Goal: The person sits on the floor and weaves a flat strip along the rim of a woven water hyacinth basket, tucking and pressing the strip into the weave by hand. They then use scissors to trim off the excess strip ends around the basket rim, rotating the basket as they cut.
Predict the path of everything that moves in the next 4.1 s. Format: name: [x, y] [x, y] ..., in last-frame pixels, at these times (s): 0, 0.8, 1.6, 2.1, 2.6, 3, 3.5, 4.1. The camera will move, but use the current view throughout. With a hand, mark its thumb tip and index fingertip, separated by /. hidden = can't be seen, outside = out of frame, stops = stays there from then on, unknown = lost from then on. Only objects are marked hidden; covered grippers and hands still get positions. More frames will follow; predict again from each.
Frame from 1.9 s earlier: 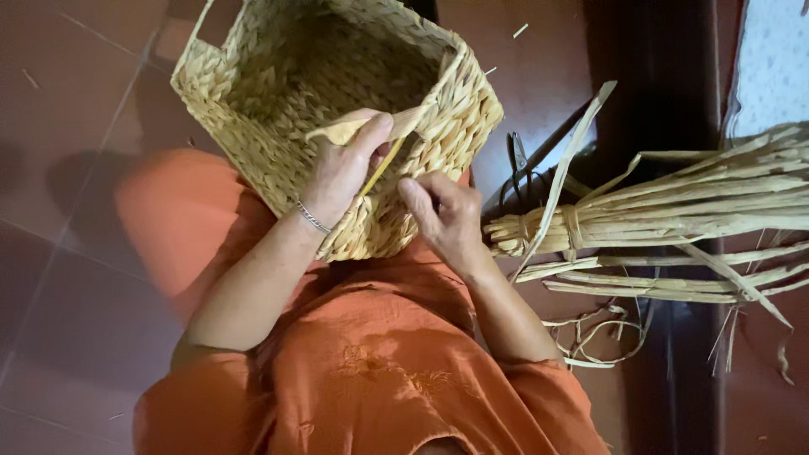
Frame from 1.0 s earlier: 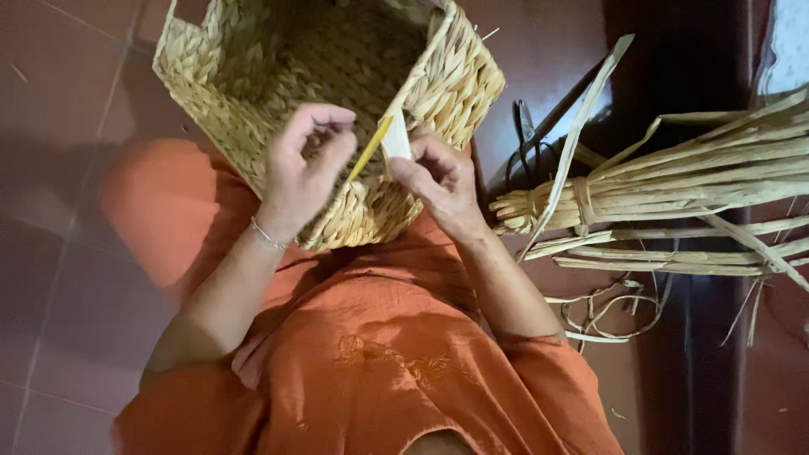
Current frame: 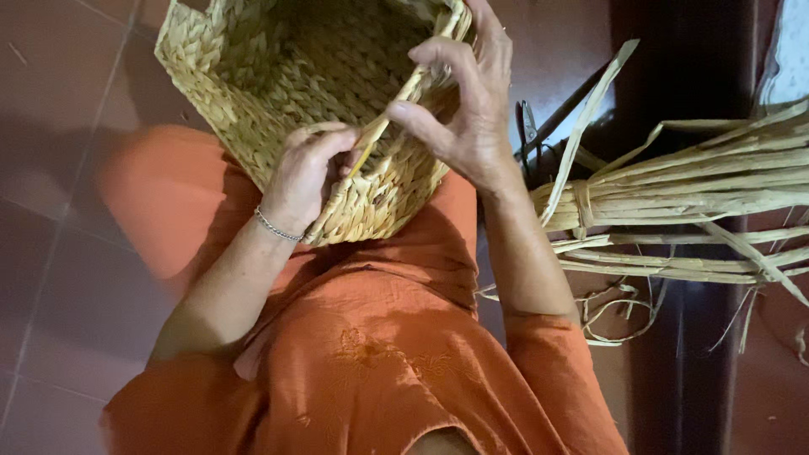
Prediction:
woven water hyacinth basket: [322, 95] [311, 98] [311, 104] [312, 100] [313, 106] [314, 113] [315, 116] [327, 113]
wide flat hyacinth strip: [370, 133] [374, 160] [353, 149] [359, 152] [374, 155] hidden hidden hidden
left hand: [348, 131]/[361, 143] [365, 157]/[377, 156] [340, 152]/[348, 150] [350, 150]/[356, 142] [401, 176]/[372, 175] [354, 165]/[344, 170] [351, 162]/[348, 157] [350, 172]/[359, 173]
right hand: [384, 109]/[418, 57] [397, 85]/[420, 49] [395, 88]/[418, 52] [396, 83]/[425, 48] [403, 87]/[430, 50] [407, 94]/[432, 54] stops

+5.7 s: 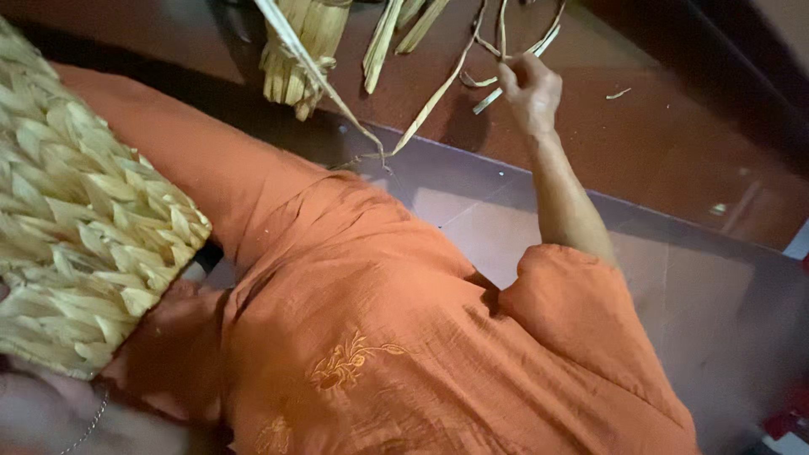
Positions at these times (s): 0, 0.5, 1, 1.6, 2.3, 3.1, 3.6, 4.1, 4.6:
woven water hyacinth basket: hidden hidden [58, 213] [26, 196] outside outside outside outside outside
pale thin hyacinth strip: [516, 71] [516, 74] [525, 64] [518, 62] [110, 70] outside outside outside outside
right hand: [497, 56]/[504, 55] [517, 49]/[519, 63] [521, 42]/[523, 54] [516, 39]/[516, 46] [153, 79]/[148, 78] outside outside outside outside

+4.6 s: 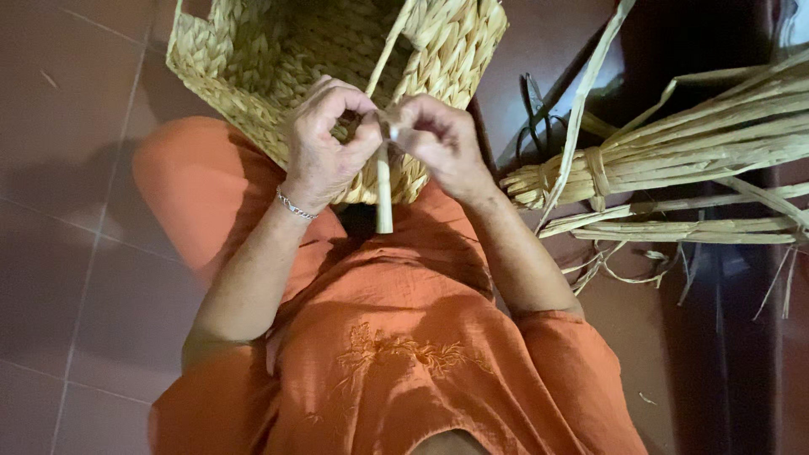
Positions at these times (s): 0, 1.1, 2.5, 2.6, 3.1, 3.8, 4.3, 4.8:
woven water hyacinth basket: [336, 70] [340, 78] [339, 86] [338, 85] [336, 71] [328, 66] [323, 71] [332, 65]
pale thin hyacinth strip: [384, 145] [373, 121] [499, 98] [476, 112] [390, 116] [381, 122] [347, 99] [379, 87]
tan split hyacinth strip piece: hidden [481, 69] [431, 176] stops
left hand: [371, 117]/[362, 112] [368, 112]/[362, 115] [353, 127]/[352, 114] [356, 125]/[357, 118] [359, 121]/[360, 106] [359, 121]/[358, 112] [354, 123]/[346, 129] [363, 126]/[355, 116]
right hand: [402, 136]/[400, 140] [476, 109]/[475, 103] [513, 107]/[511, 109] [483, 122]/[486, 115] [404, 122]/[408, 117] [432, 134]/[413, 128] [358, 44]/[354, 54] [385, 60]/[387, 61]

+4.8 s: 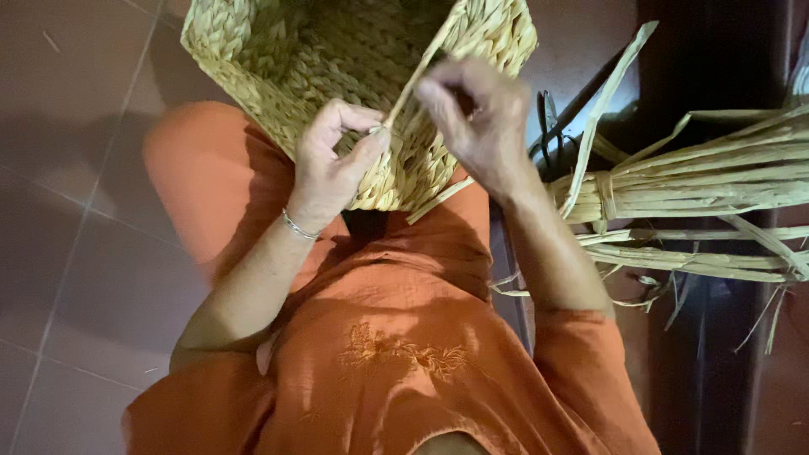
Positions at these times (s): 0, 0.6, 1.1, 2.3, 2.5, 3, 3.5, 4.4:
pale thin hyacinth strip: [402, 101] [399, 136] [405, 146] [313, 96] [342, 64] [392, 113] [399, 160] [348, 136]
left hand: [381, 136]/[373, 126] [379, 131]/[374, 131] [386, 131]/[374, 134] [365, 112]/[372, 117] [379, 112]/[381, 117] [377, 112]/[393, 120] [393, 130]/[384, 125] [361, 129]/[361, 131]
right hand: [413, 76]/[414, 78] [405, 153]/[420, 150] [415, 167]/[438, 181] [412, 144]/[415, 150] [407, 124]/[410, 90] [409, 132]/[416, 130] [405, 177]/[426, 203] [375, 200]/[378, 210]

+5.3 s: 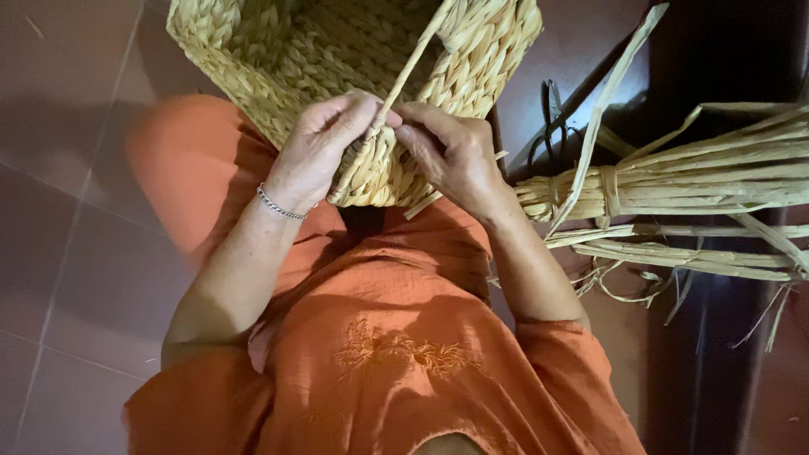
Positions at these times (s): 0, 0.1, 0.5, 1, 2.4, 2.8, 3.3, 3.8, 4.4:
pale thin hyacinth strip: [382, 123] [384, 121] [391, 130] [397, 143] [370, 143] [366, 145] [367, 145] [366, 147] [345, 163]
left hand: [370, 105]/[392, 119] [375, 117]/[387, 109] [380, 119]/[380, 118] [375, 116]/[375, 108] [353, 153]/[365, 141] [349, 153]/[361, 137] [350, 148]/[357, 143] [353, 151]/[363, 138] [317, 168]/[317, 167]
right hand: [398, 126]/[396, 105] [399, 128]/[397, 118] [399, 137]/[412, 140] [406, 161]/[407, 142] [374, 153]/[389, 162] [370, 153]/[383, 154] [372, 160]/[384, 159] [378, 153]/[387, 158] [385, 170]/[403, 139]

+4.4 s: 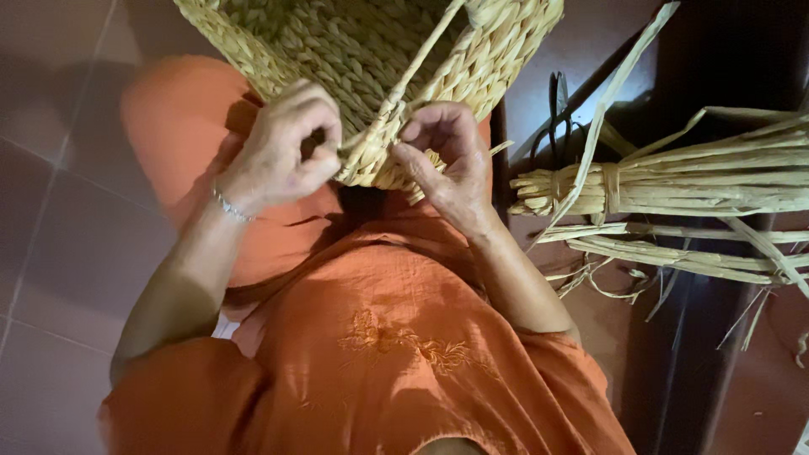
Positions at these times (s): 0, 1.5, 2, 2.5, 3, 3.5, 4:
woven water hyacinth basket: [368, 51] [380, 63] [379, 62] [369, 67] [369, 62] [375, 5] [370, 33]
pale thin hyacinth strip: [354, 142] [364, 151] [363, 155] hidden hidden hidden hidden
tan split hyacinth strip piece: [496, 149] [496, 149] [496, 149] [496, 149] [484, 177] [446, 181] [517, 177]
left hand: [323, 144]/[324, 143] [347, 158]/[351, 152] [356, 170]/[349, 162] [377, 153]/[359, 153] [346, 125]/[333, 130] [271, 27]/[257, 65] [270, 80]/[284, 68]
right hand: [398, 151]/[419, 119] [372, 160]/[398, 158] [370, 167]/[387, 155] [376, 197]/[386, 177] [446, 192]/[455, 176] [446, 188]/[453, 177] [555, 123]/[609, 80]

